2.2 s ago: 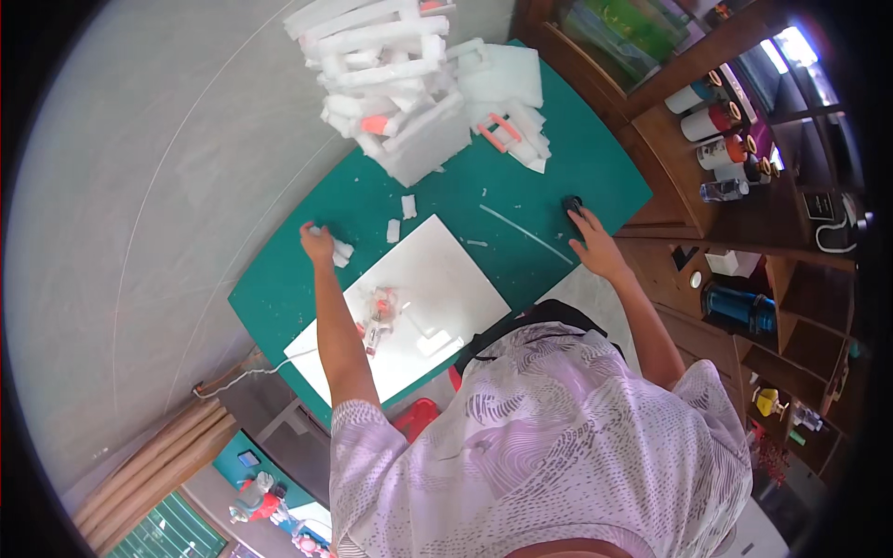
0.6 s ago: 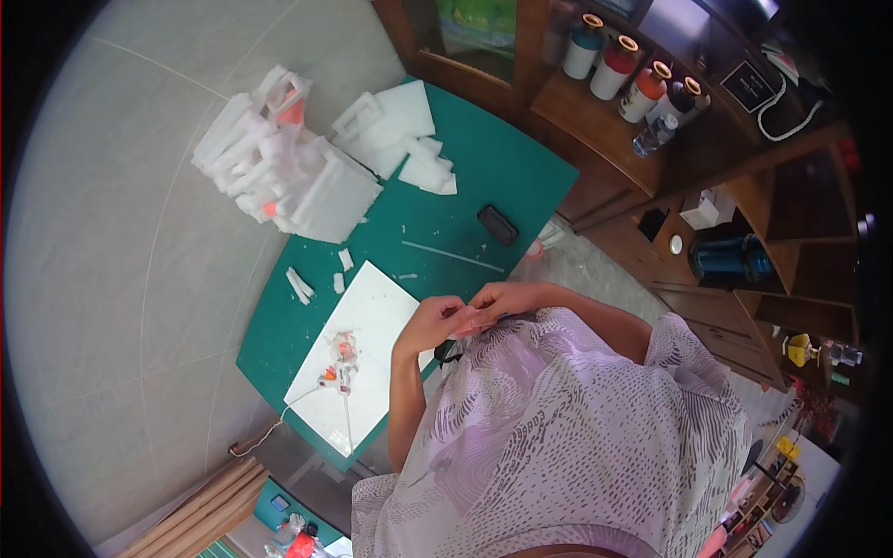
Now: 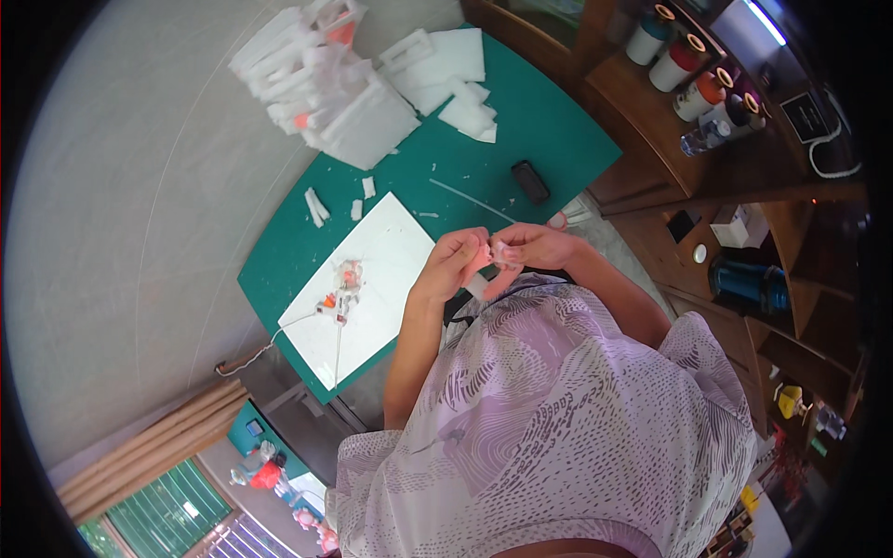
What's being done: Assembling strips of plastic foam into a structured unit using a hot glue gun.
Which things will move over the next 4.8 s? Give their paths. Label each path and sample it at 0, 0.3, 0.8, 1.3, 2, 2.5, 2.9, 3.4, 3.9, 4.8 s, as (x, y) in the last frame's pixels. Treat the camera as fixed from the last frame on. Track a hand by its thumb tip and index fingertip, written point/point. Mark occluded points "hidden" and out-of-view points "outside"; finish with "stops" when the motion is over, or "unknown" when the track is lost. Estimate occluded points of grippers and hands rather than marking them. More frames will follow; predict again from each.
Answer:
pink and white foam frame: (488, 275) (467, 266) (421, 262) (376, 277) (287, 303) (322, 293) (364, 272) (398, 261) (394, 256) (323, 313)
left hand: (471, 238)/(481, 259) (432, 222)/(458, 239) (459, 266)/(444, 257) (401, 278)/(409, 280) (276, 300)/(287, 299) (309, 284)/(324, 280) (380, 282)/(377, 279) (413, 269)/(414, 270) (414, 266)/(412, 266) (346, 311)/(345, 313)
right hand: (503, 256)/(508, 266) (503, 224)/(502, 234) (447, 246)/(444, 240) (400, 261)/(400, 256) (373, 188)/(374, 182) (349, 284)/(353, 285) (383, 274)/(385, 271) (420, 257)/(415, 254) (417, 250)/(414, 254) (354, 305)/(359, 314)

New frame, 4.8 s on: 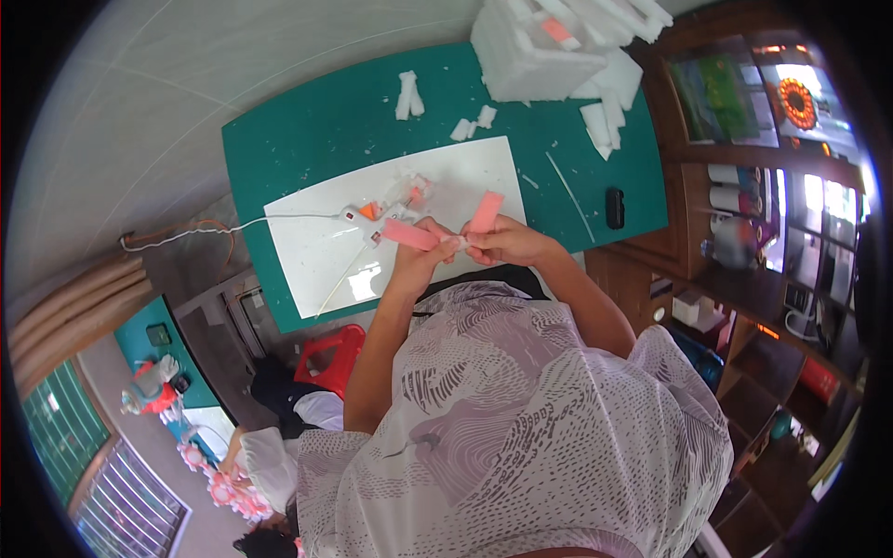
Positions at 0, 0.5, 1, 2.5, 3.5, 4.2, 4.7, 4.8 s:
pink and white foam frame: (444, 232) (359, 221) (379, 214) (372, 107) stops
pink foam strip: hidden (429, 126) (387, 126) stops
narrow white foam frame: hidden hidden hidden outside (567, 207) (478, 249) (439, 267) (359, 349)
left hand: (454, 239)/(443, 240) (395, 229)/(390, 230) (410, 220)/(414, 217) (473, 186)/(471, 183) (562, 227)/(552, 214) (462, 282)/(445, 240) (427, 286)/(425, 265) (360, 293)/(357, 280)
right hand: (471, 238)/(466, 249) (428, 150)/(433, 154) (416, 233)/(403, 218) (635, 19)/(648, 6) (574, 255)/(559, 234) (488, 239)/(485, 207) (450, 267)/(444, 264) (485, 226)/(475, 224)

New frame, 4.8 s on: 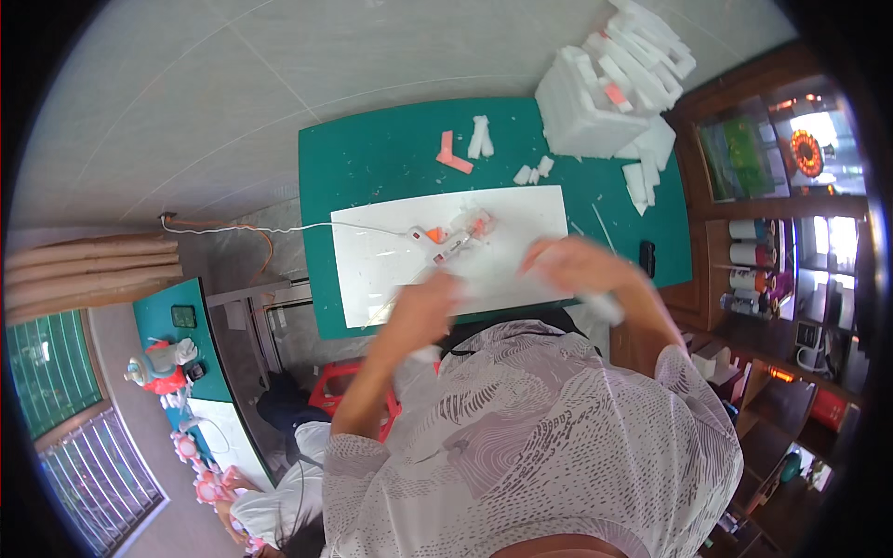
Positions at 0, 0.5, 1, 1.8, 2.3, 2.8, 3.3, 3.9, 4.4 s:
narrow white foam frame: (426, 349) (431, 336) (479, 244) (595, 222) (561, 221) (388, 133) (443, 151) (455, 144) (455, 144)
long white foam strip: (600, 306) (469, 145) (467, 129) stops
small white foam block: hidden hidden hidden (511, 158) (569, 176) stops
narrow white foam frame: hidden hidden hidden (659, 44) (659, 44) (659, 44) (659, 44) (676, 47) (617, 180)
left hand: (437, 295)/(437, 282) (441, 308)/(434, 298) (467, 232)/(466, 220) (516, 170)/(502, 154) (565, 237)/(568, 222) (407, 141)/(409, 150) (443, 163)/(429, 153) (457, 156)/(439, 130) (607, 214)/(596, 200)
right hand: (556, 245)/(545, 245) (464, 129)/(479, 105) (496, 255)/(479, 234) (604, 243)/(596, 233) (564, 243)/(565, 235) (560, 201)/(565, 195) (561, 163)/(561, 154) (696, 80)/(699, 65) (605, 201)/(603, 194)

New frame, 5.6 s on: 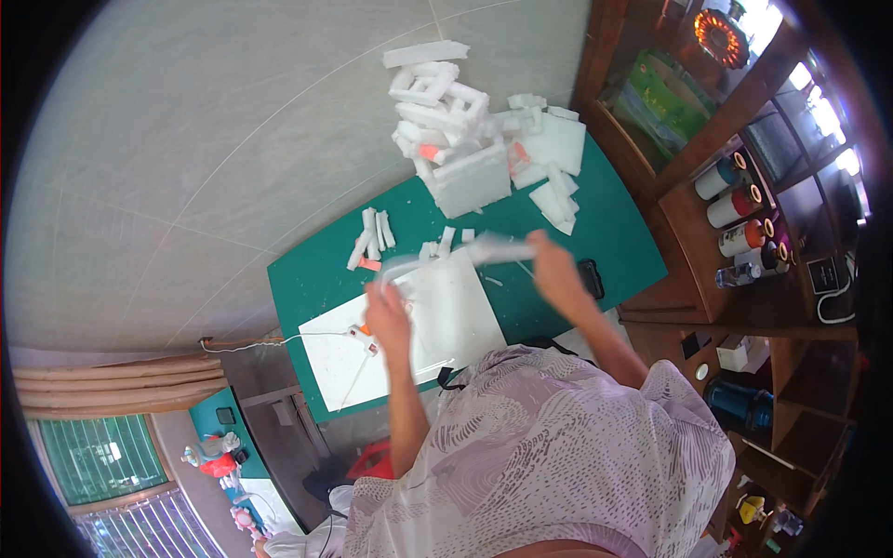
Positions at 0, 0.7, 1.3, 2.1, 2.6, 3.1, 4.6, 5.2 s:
narrow white foam frame: (460, 257) (386, 282) (420, 308) (382, 279) (397, 282) (340, 287) (355, 254) (349, 270)
long white foam frame: (426, 54) (426, 54) (426, 54) (426, 54) (426, 54) (426, 54) (426, 54) (407, 55)
left hand: (398, 283)/(396, 285) (402, 284)/(406, 279) (419, 317)/(418, 303) (390, 279)/(405, 273) (407, 280)/(414, 276) (361, 289)/(368, 288) (367, 269)/(370, 270) (351, 272)/(335, 264)
right hand: (537, 256)/(535, 246) (479, 282)/(474, 279) (432, 316)/(424, 300) (402, 293)/(411, 280) (427, 294)/(429, 284) (440, 285)/(436, 276) (385, 254)/(392, 231) (419, 65)/(416, 47)

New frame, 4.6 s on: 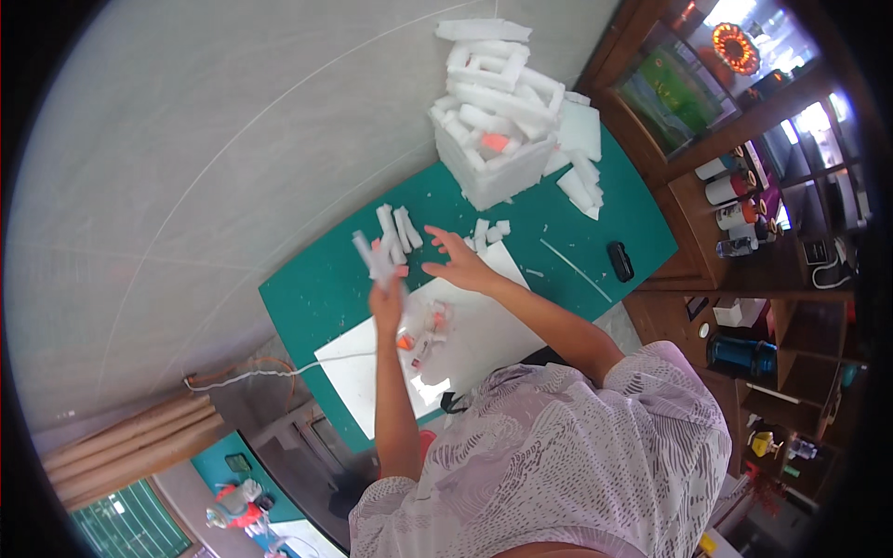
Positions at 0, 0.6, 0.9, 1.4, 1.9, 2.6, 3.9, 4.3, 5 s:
narrow white foam frame: (378, 262) (365, 280) (375, 287) stops
long white foam frame: (483, 31) (464, 32) (474, 14) (581, 294) (599, 333) (623, 356) (532, 309) (555, 364) (550, 333)
left hand: (395, 277)/(396, 277) (367, 282)/(346, 275) (355, 308)/(339, 300) (554, 300)/(553, 266) (557, 328)/(560, 316) (590, 348)/(584, 341) (485, 331)/(449, 301) (500, 349)/(514, 325) (560, 328)/(553, 324)
right hand: (431, 260)/(431, 232) (476, 44)/(472, 24) (472, 24)/(466, 4) (577, 280)/(572, 262) (589, 326)/(590, 318) (624, 351)/(617, 337) (520, 323)/(516, 299) (544, 354)/(545, 335) (565, 271)/(558, 280)

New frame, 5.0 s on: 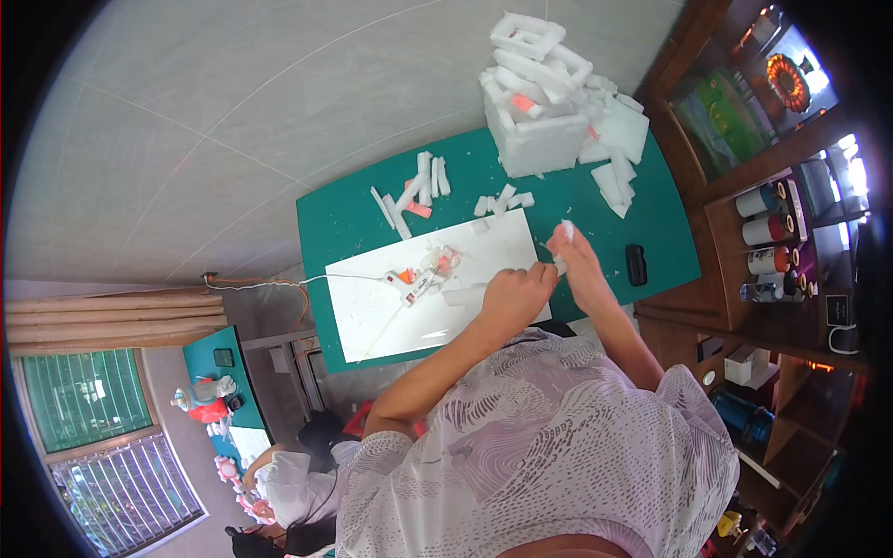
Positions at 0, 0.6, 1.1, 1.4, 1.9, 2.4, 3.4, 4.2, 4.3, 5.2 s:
long white foam frame: (530, 279) (468, 254) (361, 267) (312, 270) (391, 190) (383, 193) stops
short white foam chunk: hidden hidden (476, 277) (506, 248) (523, 259) (502, 206) (508, 198) stops
wide rectangular white foam frame: (527, 36) (527, 36) (527, 36) (527, 36) (527, 36) (527, 36) (544, 21) (513, 255) (509, 255) (500, 299)
left hand: (547, 287)/(540, 279) (431, 218)/(451, 217) (349, 259)/(366, 267) (326, 257)/(327, 260) (403, 191)/(381, 187) (385, 271)/(363, 251) (442, 299)/(421, 283) (518, 274)/(503, 248) (516, 279)/(500, 254) (507, 342)/(499, 334)
right hand: (563, 228)/(555, 238) (499, 285)/(502, 263) (469, 287)/(480, 274) (488, 259)/(504, 254) (506, 263)/(521, 253) (495, 219)/(509, 192) (575, 22)/(582, 12) (535, 274)/(546, 258) (529, 273)/(539, 261) (524, 283)/(520, 291)

